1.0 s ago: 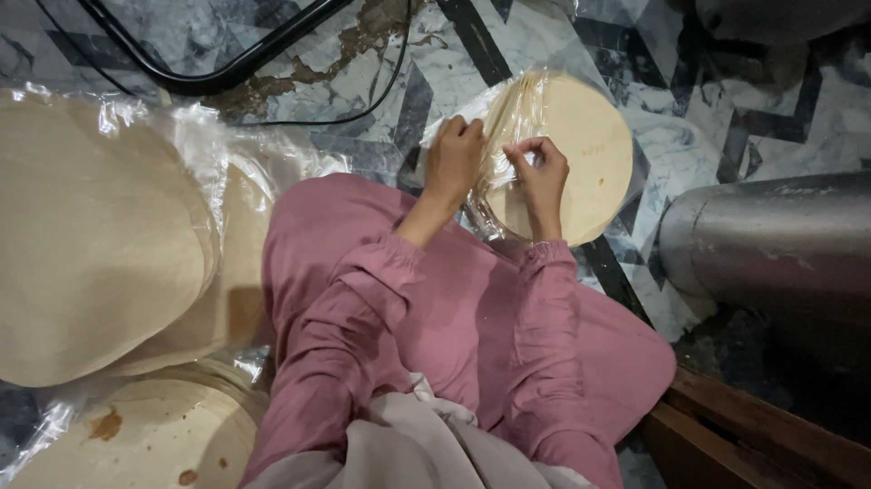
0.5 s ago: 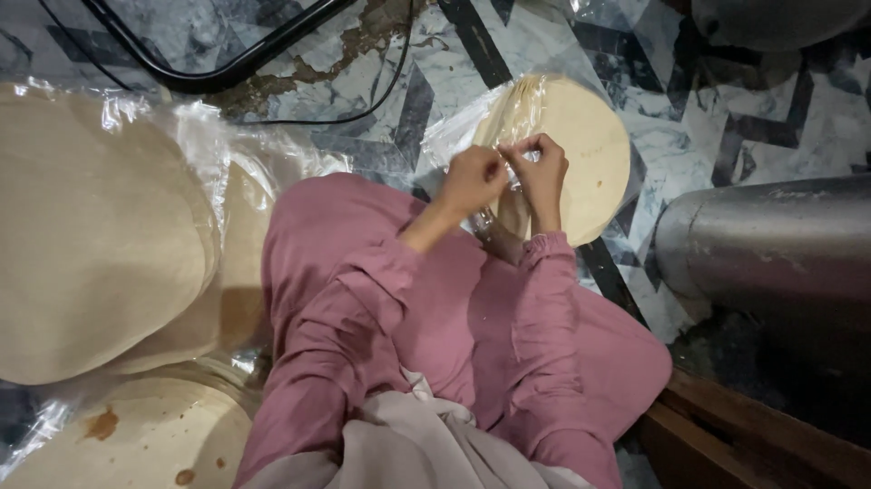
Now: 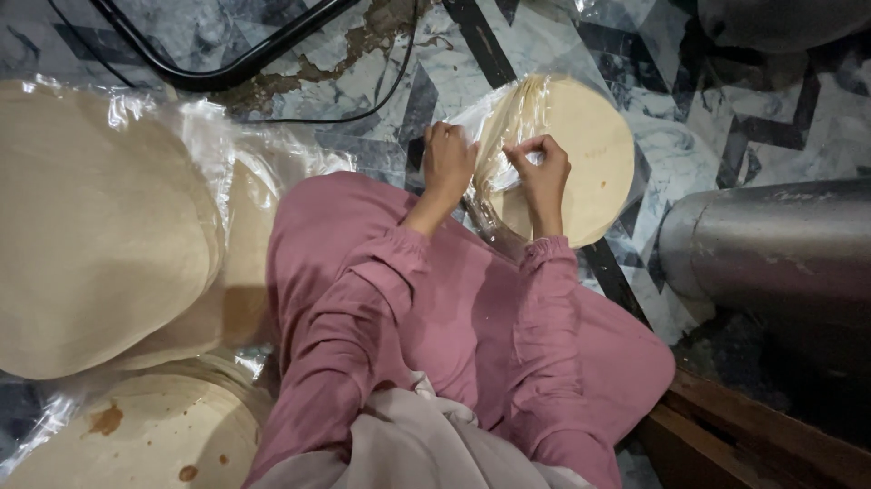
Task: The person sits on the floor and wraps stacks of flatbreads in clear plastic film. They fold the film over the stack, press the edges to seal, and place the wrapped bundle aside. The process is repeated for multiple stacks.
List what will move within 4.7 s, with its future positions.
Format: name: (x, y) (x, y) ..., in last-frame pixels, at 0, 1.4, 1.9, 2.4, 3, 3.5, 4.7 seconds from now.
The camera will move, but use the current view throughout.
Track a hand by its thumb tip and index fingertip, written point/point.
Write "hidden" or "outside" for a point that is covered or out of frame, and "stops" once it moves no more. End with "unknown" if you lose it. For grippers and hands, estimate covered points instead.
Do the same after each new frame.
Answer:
clear plastic film: (495, 139) (493, 140) (492, 140) (494, 135) (494, 138) (501, 140) (500, 172)
stack of small round flatbreads: (558, 162) (555, 164) (553, 164) (561, 157) (558, 160) (562, 163) (544, 174)
left hand: (473, 143)/(464, 138) (493, 156)/(487, 152) (482, 145)/(473, 147) (503, 181)/(516, 167) (478, 141)/(475, 142) (496, 143)/(493, 118) (507, 105)/(464, 136)
right hand: (508, 148)/(520, 151) (491, 145)/(522, 148) (505, 148)/(519, 154) (507, 129)/(526, 146) (501, 142)/(524, 149) (508, 147)/(524, 151) (528, 160)/(552, 118)

